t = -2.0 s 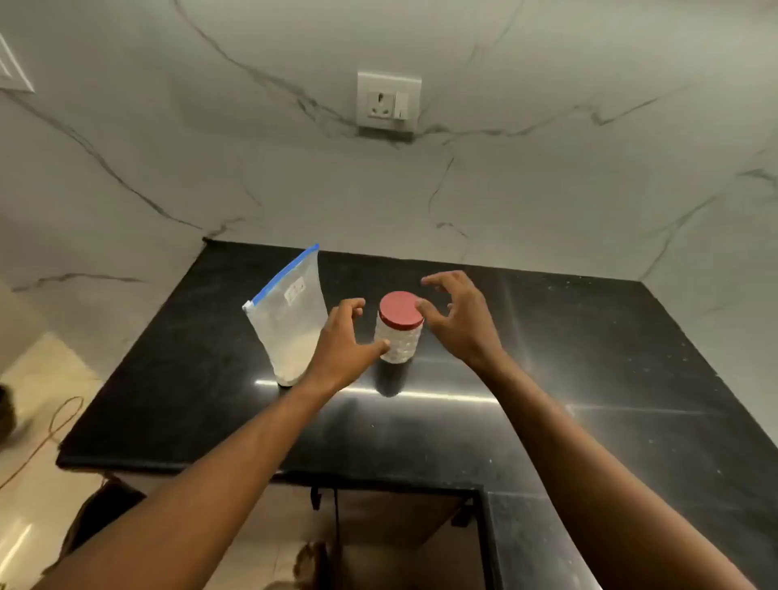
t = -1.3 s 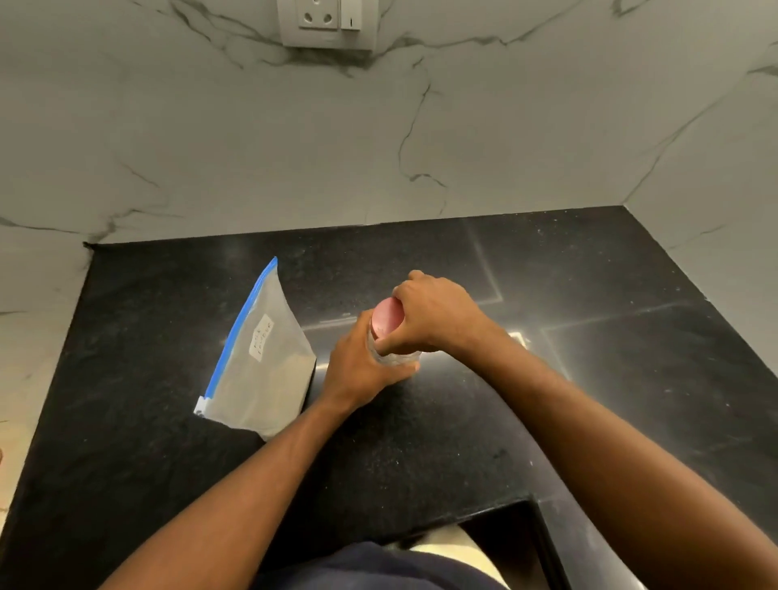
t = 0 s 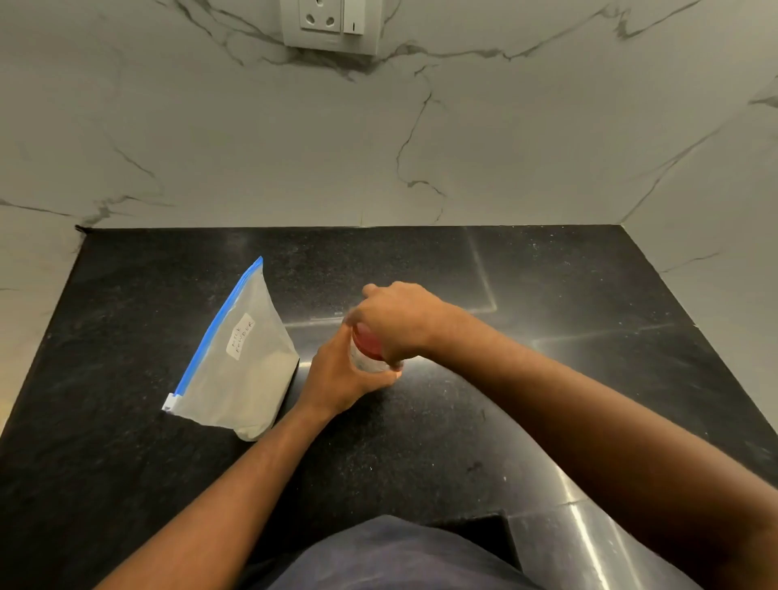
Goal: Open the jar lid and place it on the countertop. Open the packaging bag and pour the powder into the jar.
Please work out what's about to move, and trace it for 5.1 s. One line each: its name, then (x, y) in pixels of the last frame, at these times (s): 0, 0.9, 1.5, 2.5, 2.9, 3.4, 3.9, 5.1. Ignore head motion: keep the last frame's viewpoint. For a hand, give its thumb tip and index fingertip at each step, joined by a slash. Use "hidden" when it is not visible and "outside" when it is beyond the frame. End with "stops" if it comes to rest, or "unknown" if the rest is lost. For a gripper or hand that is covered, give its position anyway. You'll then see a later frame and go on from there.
red jar lid: (368, 339) (444, 293) (427, 335) stops
translucent plastic bag with blue zipper: (238, 362) (238, 362) (238, 362) (250, 395) (251, 389) (247, 394) (246, 398) (258, 378)
left hand: (403, 372)/(371, 322) (403, 373)/(368, 317) (405, 372)/(347, 305) (198, 422)/(180, 407) (199, 417)/(183, 405) (196, 418)/(175, 403) (195, 421)/(177, 405) (234, 334)/(245, 334)
right hand: (383, 361)/(355, 324) (424, 314)/(455, 303) (424, 317)/(435, 317) (180, 402)/(155, 401) (196, 391)/(179, 385) (196, 389)/(185, 392) (201, 395)/(191, 393) (241, 322)/(238, 337)

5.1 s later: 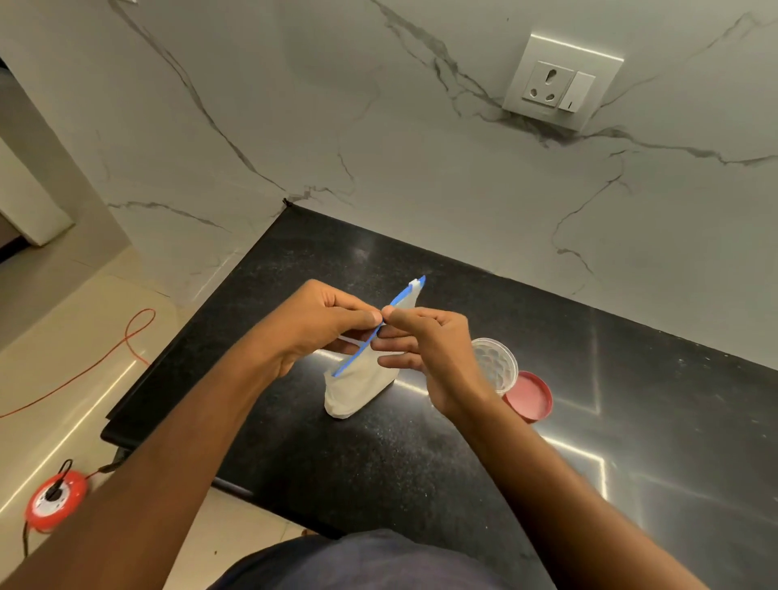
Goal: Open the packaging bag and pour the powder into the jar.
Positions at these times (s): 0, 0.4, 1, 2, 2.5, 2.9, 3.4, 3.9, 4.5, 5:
translucent plastic bag with blue zipper: (367, 362) (366, 362) (366, 354) (460, 249) (548, 303) (578, 316) (583, 325) (586, 338) (583, 348) (574, 351)
left hand: (376, 316)/(385, 320) (372, 319)/(384, 324) (358, 295)/(371, 302) (517, 178)/(499, 191) (624, 231)/(612, 245) (682, 257)/(675, 272) (670, 259)/(663, 272) (563, 280)/(571, 287) (525, 312)/(529, 312) (505, 318)/(507, 312)
right hand: (387, 309)/(379, 320) (385, 317)/(375, 323) (407, 334)/(405, 341) (519, 300)/(517, 292) (659, 351)/(647, 347) (655, 376)/(643, 374) (669, 375)/(670, 370) (720, 362)/(747, 345) (738, 341)/(756, 333) (715, 332)/(732, 321)

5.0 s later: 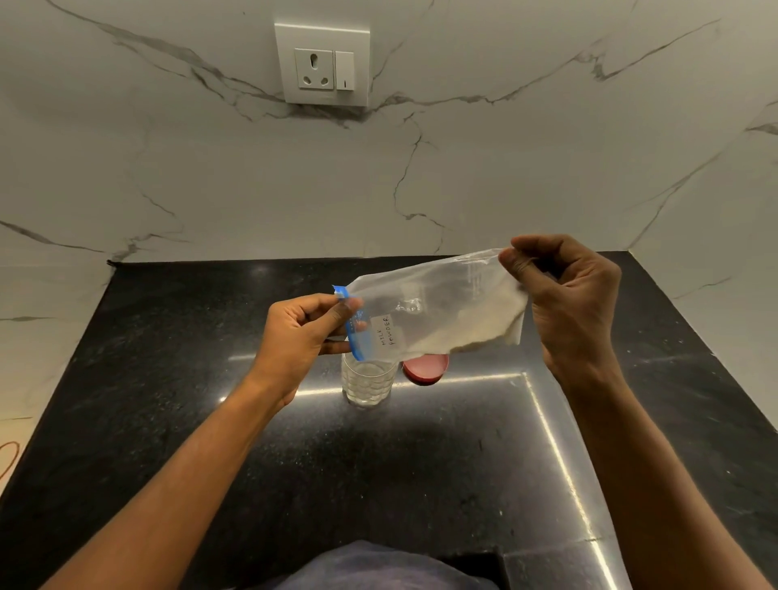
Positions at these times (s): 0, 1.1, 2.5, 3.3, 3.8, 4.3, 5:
translucent plastic bag with blue zipper: (435, 307) (430, 299) (411, 300) (418, 295) (424, 300) (409, 307) (405, 310)
left hand: (352, 307)/(356, 299) (340, 306)/(345, 298) (334, 314)/(342, 306) (339, 309)/(346, 305) (347, 319)/(352, 315) (340, 323)/(345, 318) (336, 319)/(344, 313)
right hand: (508, 254)/(517, 240) (489, 240)/(496, 225) (458, 237)/(463, 222) (460, 229)/(467, 216) (457, 231)/(459, 218) (446, 230)/(446, 216) (445, 233)/(445, 219)

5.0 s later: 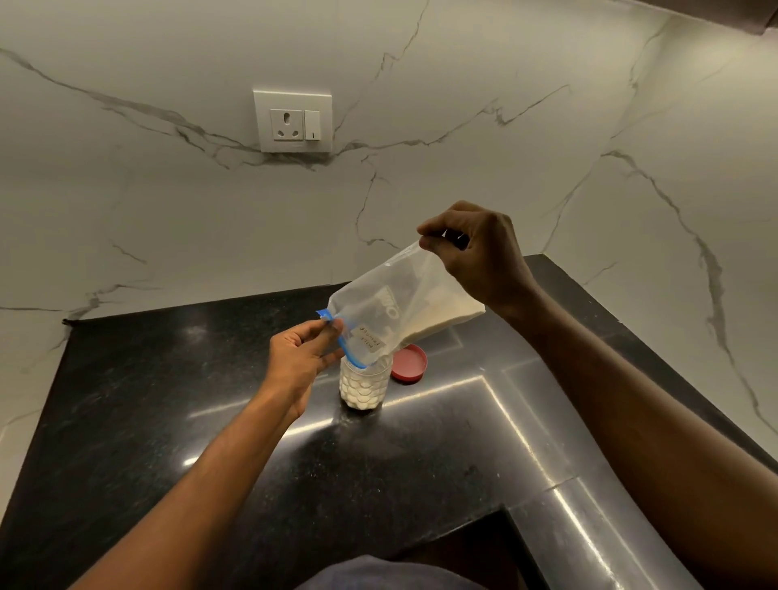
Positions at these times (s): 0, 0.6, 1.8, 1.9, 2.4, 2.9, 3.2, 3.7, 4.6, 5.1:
translucent plastic bag with blue zipper: (401, 304) (404, 301) (409, 296) (408, 299) (405, 293) (400, 294) (397, 296) (392, 293) (390, 302) (385, 304)
left hand: (339, 325)/(343, 321) (342, 324)/(344, 318) (341, 326)/(343, 319) (340, 327)/(343, 319) (340, 327)/(342, 319) (339, 332)/(339, 324) (337, 335)/(338, 326) (334, 337)/(335, 328) (328, 343)/(332, 331) (326, 340)/(328, 329)
right hand: (428, 236)/(426, 226) (436, 235)/(436, 226) (437, 227)/(437, 217) (435, 228)/(435, 219) (429, 224)/(430, 214) (429, 234)/(429, 206) (415, 231)/(419, 215) (408, 230)/(410, 221) (439, 298)/(441, 281) (438, 289)/(442, 277)

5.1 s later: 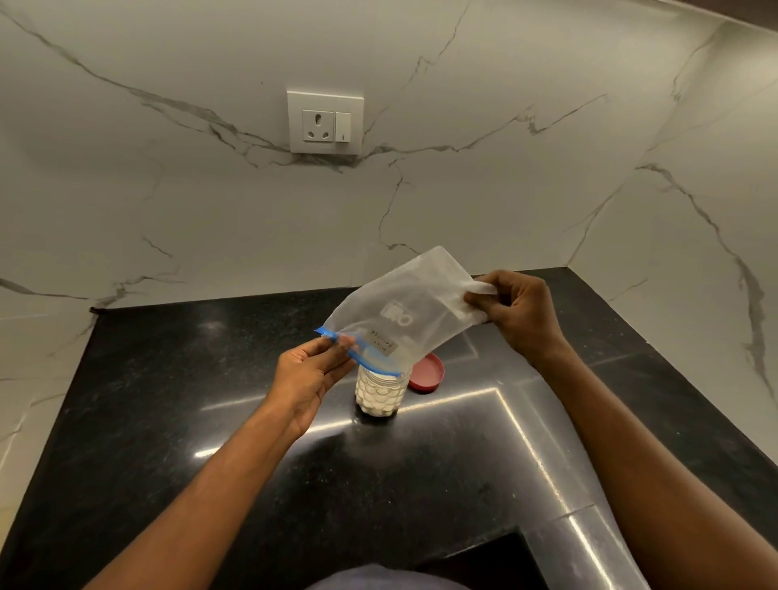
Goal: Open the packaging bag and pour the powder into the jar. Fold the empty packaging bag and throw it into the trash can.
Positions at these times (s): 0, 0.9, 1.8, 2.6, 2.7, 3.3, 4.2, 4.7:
translucent plastic bag with blue zipper: (407, 311) (410, 309) (407, 311) (415, 298) (420, 298) (450, 249) (424, 349) (427, 369)
left hand: (346, 344)/(348, 333) (353, 347)/(359, 340) (343, 345)/(348, 338) (364, 333)/(365, 321) (363, 330)/(361, 319) (369, 312)/(368, 301) (392, 255)/(403, 250) (385, 281)/(394, 287)
right hand: (463, 299)/(468, 287) (427, 286)/(434, 271) (445, 285)/(451, 281) (454, 277)/(457, 277) (464, 269)/(467, 269) (365, 290)/(345, 261) (414, 246)/(413, 243) (437, 242)/(431, 260)

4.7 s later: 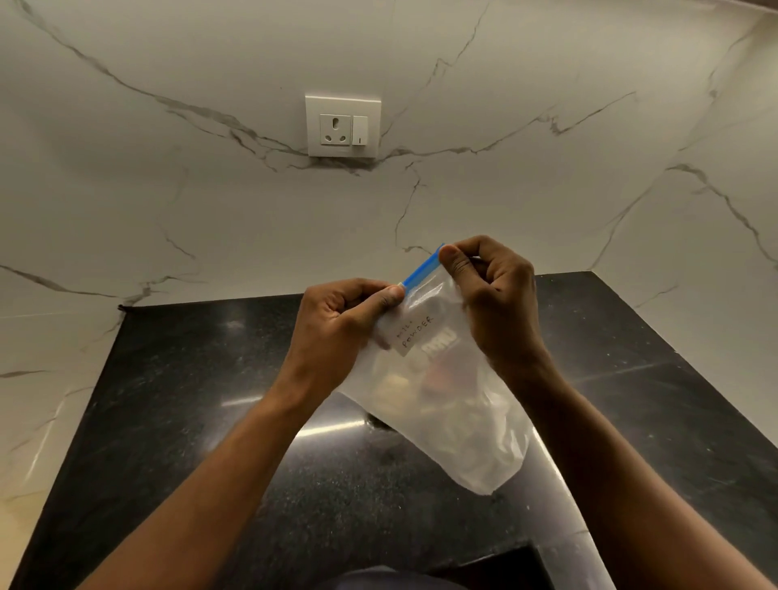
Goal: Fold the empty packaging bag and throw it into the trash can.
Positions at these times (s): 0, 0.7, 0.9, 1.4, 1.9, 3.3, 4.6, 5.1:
translucent plastic bag with blue zipper: (438, 377) (429, 365) (414, 361) (405, 360) (401, 347) (375, 357) (321, 434) outside
left hand: (396, 287)/(405, 293) (357, 317)/(364, 312) (387, 343)/(396, 335) (356, 364)/(374, 347) (376, 350)/(375, 335) (379, 361)/(397, 346) (297, 432)/(289, 406) outside
right hand: (450, 248)/(443, 266) (481, 243)/(472, 258) (462, 258)/(458, 269) (453, 357)/(438, 340) (443, 377)/(427, 364) (381, 391)/(390, 335) (355, 433)/(334, 410) outside

